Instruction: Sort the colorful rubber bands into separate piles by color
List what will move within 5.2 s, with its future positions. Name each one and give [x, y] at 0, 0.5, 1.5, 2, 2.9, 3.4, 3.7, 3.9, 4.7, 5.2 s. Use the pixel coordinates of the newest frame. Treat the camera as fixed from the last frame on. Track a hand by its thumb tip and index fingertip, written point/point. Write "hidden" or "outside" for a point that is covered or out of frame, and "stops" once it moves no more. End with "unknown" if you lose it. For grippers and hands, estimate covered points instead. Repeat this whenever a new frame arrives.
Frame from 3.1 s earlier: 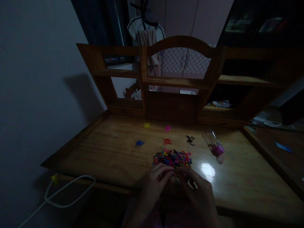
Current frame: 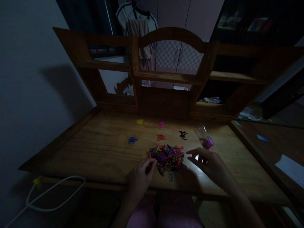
blue rubber band: [171, 177] hidden hidden hidden hidden [175, 159] [174, 157] [172, 155] [128, 136] [128, 136]
left hand: [155, 163]/[157, 164] [156, 163]/[158, 165] [158, 164]/[161, 155] [159, 162]/[162, 159] [158, 162]/[158, 162] stops
right hand: [191, 157]/[188, 155] [177, 180]/[173, 180] [174, 172]/[171, 173] [174, 172]/[172, 169] [177, 164]/[174, 163] [178, 159]/[177, 157] [177, 159]/[176, 157] [175, 155]/[174, 154] [144, 139]/[141, 138] [164, 153]/[162, 150]

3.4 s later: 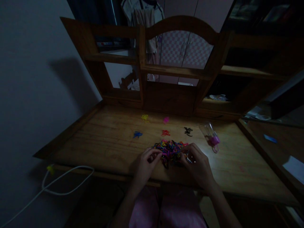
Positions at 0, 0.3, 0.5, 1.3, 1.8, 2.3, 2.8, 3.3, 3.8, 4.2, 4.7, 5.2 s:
blue rubber band: [181, 154] [180, 152] [178, 150] [135, 130] stops
right hand: [184, 154]/[182, 153] [182, 154]/[182, 152] [181, 151]/[180, 149] [149, 134]/[146, 132] [170, 147]/[168, 145] [168, 154]/[164, 153] [168, 153]/[162, 152] [168, 153]/[162, 153] [167, 154]/[161, 152] [166, 155]/[161, 153] [166, 155]/[162, 152] [166, 157]/[162, 155]

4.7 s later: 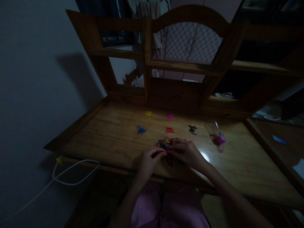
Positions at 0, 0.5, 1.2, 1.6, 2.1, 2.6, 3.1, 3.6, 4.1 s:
pink rubber band: [167, 152] [167, 153] [167, 153] [167, 152] [166, 152] [171, 116] hidden hidden hidden
right hand: [170, 152]/[166, 149] [170, 154]/[166, 152] [171, 155]/[166, 153] [172, 153]/[166, 152] [171, 155]/[166, 153] [175, 116]/[173, 115] [180, 117]/[178, 117] [192, 149]/[191, 150] [196, 166]/[196, 167]

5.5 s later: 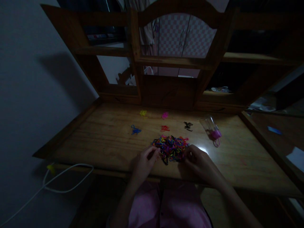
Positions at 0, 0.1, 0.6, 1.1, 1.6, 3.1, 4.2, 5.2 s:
blue rubber band: [185, 154] [184, 154] [186, 149] [187, 146] [185, 147] [174, 131] [135, 129] hidden
right hand: [188, 158]/[186, 157] [188, 157]/[186, 156] [187, 149]/[186, 150] [187, 146]/[185, 146] [184, 148]/[184, 148] [175, 131]/[173, 130] [133, 120]/[133, 125] [154, 113]/[151, 116]

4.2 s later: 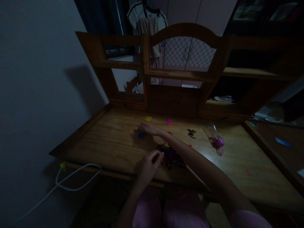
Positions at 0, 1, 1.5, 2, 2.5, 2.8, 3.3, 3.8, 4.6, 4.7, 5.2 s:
pink rubber band: hidden hidden hidden [171, 149] [175, 142] [172, 123] hidden hidden hidden hidden hidden
pink rubber band: hidden hidden hidden hidden hidden hidden hidden [177, 151] [180, 147] [180, 147] [171, 121]
left hand: [163, 153]/[163, 161] [162, 154]/[163, 159] [161, 156]/[159, 160] [162, 156]/[160, 161] [162, 156]/[159, 161] [162, 155]/[159, 161] [162, 154]/[160, 159] [161, 153]/[162, 151] [161, 154]/[164, 155] stops
right hand: [140, 125]/[139, 130] [160, 119]/[157, 122] [178, 151]/[170, 153] [177, 151]/[171, 154] [177, 141]/[176, 141] [174, 123]/[174, 122] [180, 124]/[178, 124] [180, 153]/[176, 150] [182, 148]/[180, 148] [182, 149]/[180, 147] [174, 122]/[173, 122]

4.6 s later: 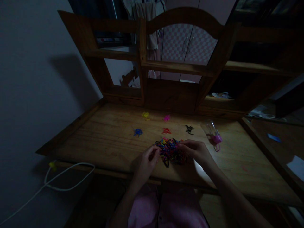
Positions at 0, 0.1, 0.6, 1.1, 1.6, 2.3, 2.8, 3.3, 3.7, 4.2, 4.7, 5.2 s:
pink rubber band: [178, 144] [178, 144] [169, 117] hidden hidden hidden hidden hidden hidden hidden hidden hidden
pink rubber band: hidden hidden hidden hidden hidden [183, 154] [183, 154] [184, 135] [168, 118] hidden hidden hidden
right hand: [180, 145]/[178, 145] [181, 146]/[178, 144] [172, 118]/[171, 118] [181, 123]/[181, 125] [185, 163]/[183, 156] [186, 156]/[185, 156] [184, 155]/[184, 156] [184, 135]/[184, 136] [170, 118]/[170, 117] [173, 127]/[172, 124] [167, 139]/[163, 138] [171, 138]/[168, 138]

